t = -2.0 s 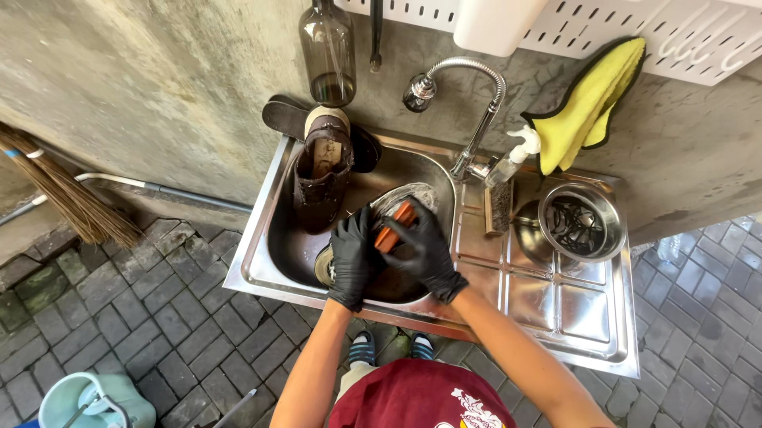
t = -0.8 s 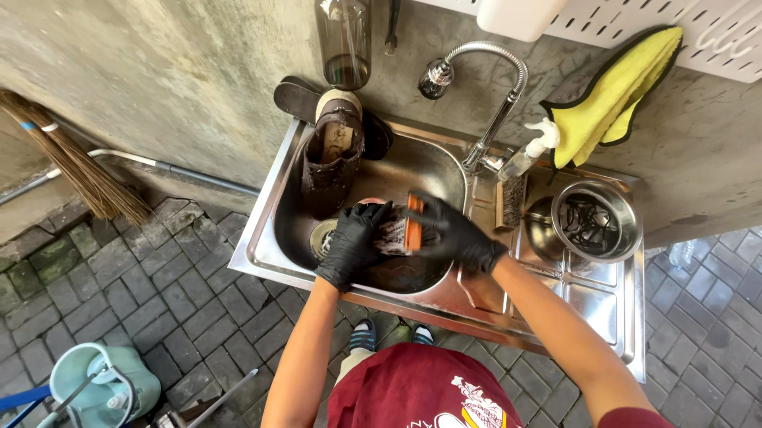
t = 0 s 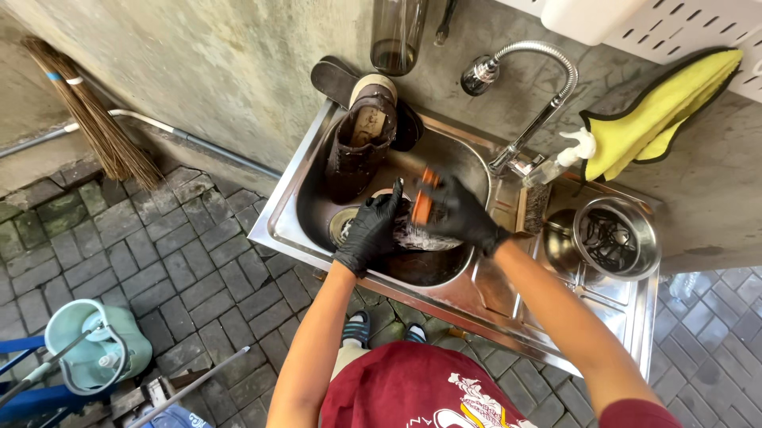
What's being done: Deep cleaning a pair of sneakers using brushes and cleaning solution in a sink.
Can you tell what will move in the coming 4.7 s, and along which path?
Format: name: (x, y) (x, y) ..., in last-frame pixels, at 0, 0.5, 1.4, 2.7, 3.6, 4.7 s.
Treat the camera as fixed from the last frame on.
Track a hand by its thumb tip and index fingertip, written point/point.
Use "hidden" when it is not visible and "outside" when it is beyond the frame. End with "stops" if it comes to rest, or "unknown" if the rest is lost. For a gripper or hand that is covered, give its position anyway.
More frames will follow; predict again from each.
brown sneaker with white midsole: (405, 226) (406, 224) (402, 216) (409, 214) (409, 219) (408, 207)
orange wooden scrub brush: (424, 197) (432, 220) (446, 212) (468, 187) (445, 189) (466, 195)
left hand: (402, 248)/(399, 180) (403, 252)/(404, 184) (402, 244)/(395, 176) (403, 242)/(393, 171) (403, 246)/(400, 180) (395, 237)/(383, 166)
right hand: (417, 233)/(413, 185) (431, 256)/(419, 209) (443, 250)/(432, 201) (450, 218)/(458, 169) (431, 221)/(435, 175) (452, 229)/(460, 176)

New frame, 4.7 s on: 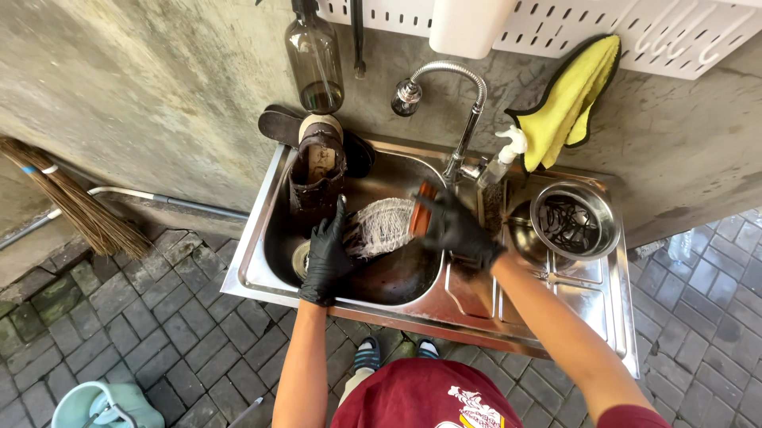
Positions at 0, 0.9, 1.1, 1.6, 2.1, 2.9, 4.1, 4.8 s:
brown sneaker with white midsole: (371, 231) (368, 213) (378, 215) (383, 221) (378, 221) (375, 236) stops
orange wooden scrub brush: (420, 209) (409, 216) (423, 198) (422, 186) (415, 188) (386, 213) (385, 242) (393, 227)
left hand: (366, 262)/(339, 197) (383, 236)/(331, 189) (358, 216)/(350, 196) (359, 223)/(354, 215) (360, 219)/(361, 217) (361, 209)/(366, 217) stops
right hand: (415, 244)/(410, 193) (420, 217)/(412, 203) (436, 198)/(423, 192) (432, 173)/(410, 186) (426, 177)/(413, 190) (378, 243)/(385, 190) (385, 282)/(374, 230) (394, 269)/(381, 210)

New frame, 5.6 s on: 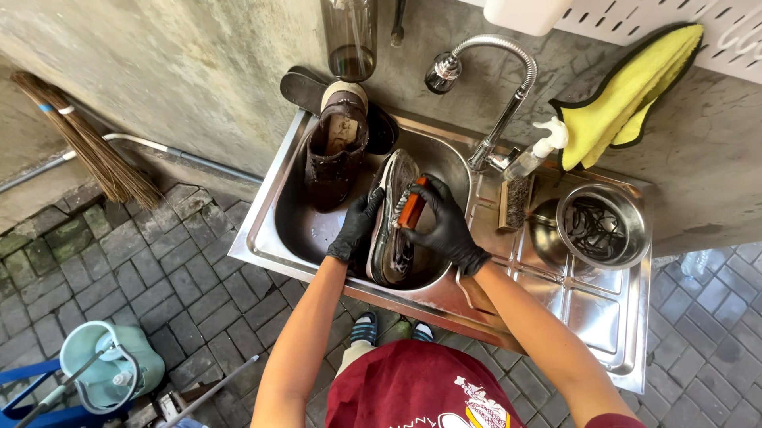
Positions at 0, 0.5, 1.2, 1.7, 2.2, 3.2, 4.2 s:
brown sneaker with white midsole: (392, 219) (398, 213) (401, 207) (395, 205) (396, 199) (394, 178) (424, 181)
orange wooden scrub brush: (412, 204) (398, 237) (406, 226) (405, 208) (391, 229) (385, 229) (449, 214)
left hand: (386, 184)/(390, 194) (409, 207)/(403, 212) (398, 200)/(395, 202) (390, 187)/(390, 195) (389, 185)/(392, 196) (375, 169)/(377, 172) (418, 206)/(418, 193)
right hand: (398, 231)/(410, 182) (393, 273)/(393, 219) (403, 232)/(412, 182) (392, 238)/(401, 186) (380, 258)/(386, 204) (376, 279)/(383, 199) (428, 236)/(458, 192)

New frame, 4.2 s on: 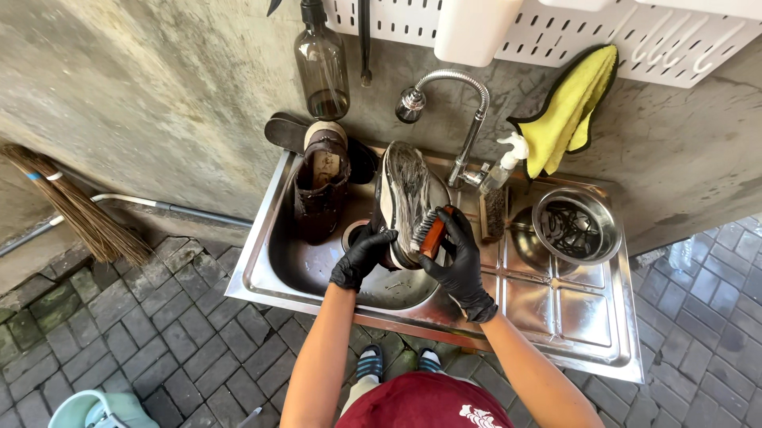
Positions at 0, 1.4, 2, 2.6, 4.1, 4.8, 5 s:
brown sneaker with white midsole: (405, 204) (399, 210) (394, 210) (388, 208) (388, 210) (409, 223) (410, 223)
orange wooden scrub brush: (432, 232) (425, 224) (424, 217) (421, 235) (407, 252) (419, 240) (424, 246)
left hand: (402, 228)/(401, 216) (407, 224)/(396, 220) (400, 221)/(388, 221) (389, 221)/(380, 221) (373, 218)/(375, 217) (395, 229)/(396, 223) (398, 229)/(398, 221)
right hand: (415, 255)/(438, 211) (408, 256)/(417, 201) (406, 236)/(417, 194) (403, 288)/(408, 234) (399, 284)/(420, 215) (407, 288)/(406, 237) (418, 234)/(426, 190)

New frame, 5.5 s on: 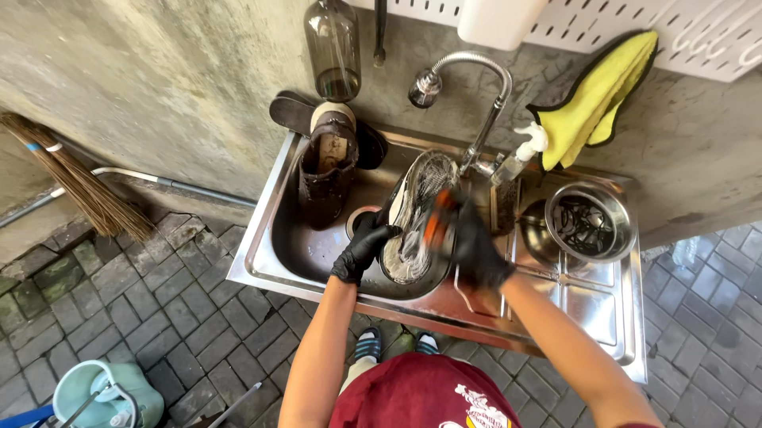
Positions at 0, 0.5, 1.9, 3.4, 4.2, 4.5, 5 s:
brown sneaker with white midsole: (417, 216) (416, 211) (425, 227) (411, 219) (416, 224) (413, 223) (402, 208)
orange wooden scrub brush: (437, 220) (441, 221) (450, 211) (436, 215) (447, 200) (437, 191) (458, 218)
left hand: (400, 232)/(406, 198) (401, 222)/(401, 215) (412, 243)/(416, 205) (411, 261)/(406, 223) (406, 264)/(403, 234) (403, 262)/(404, 227) (396, 236)/(390, 216)
right hand: (423, 245)/(430, 201) (424, 257)/(429, 207) (425, 231)/(440, 185) (416, 247)/(423, 203) (420, 226)/(438, 182) (414, 221)/(425, 176) (436, 245)/(453, 200)

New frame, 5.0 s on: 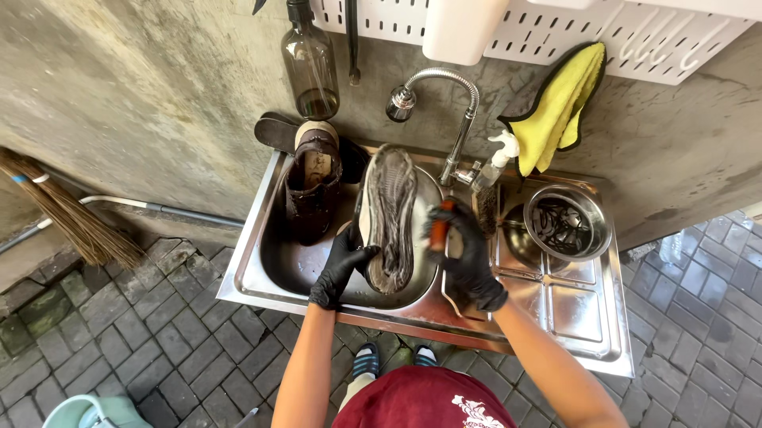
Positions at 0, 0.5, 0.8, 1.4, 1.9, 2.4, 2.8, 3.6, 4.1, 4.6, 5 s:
brown sneaker with white midsole: (387, 220) (388, 217) (389, 218) (377, 214) (390, 238) (402, 220) (399, 226) (408, 242) (400, 233) (403, 244) (400, 243)
orange wooden scrub brush: (439, 226) (463, 246) (467, 243) (442, 243) (445, 233) (560, 214) (575, 212) (428, 223) (411, 259) (426, 210) (411, 220)
left hand: (382, 247)/(376, 228) (382, 237)/(374, 227) (368, 240)/(378, 215) (379, 237)/(373, 226) (383, 248)/(376, 235) (395, 237)/(384, 225) (388, 239)/(381, 224) (395, 242)/(397, 228) (395, 238)/(399, 225) (395, 239)/(396, 228) (390, 233)/(394, 223)
right hand: (420, 253)/(434, 209) (492, 255)/(462, 243) (499, 250)/(469, 234) (449, 250)/(443, 218) (486, 224)/(435, 220) (539, 229)/(556, 197) (557, 213)/(571, 189) (415, 253)/(414, 210) (400, 296)/(393, 253) (410, 236)/(414, 199) (404, 255)/(398, 210)

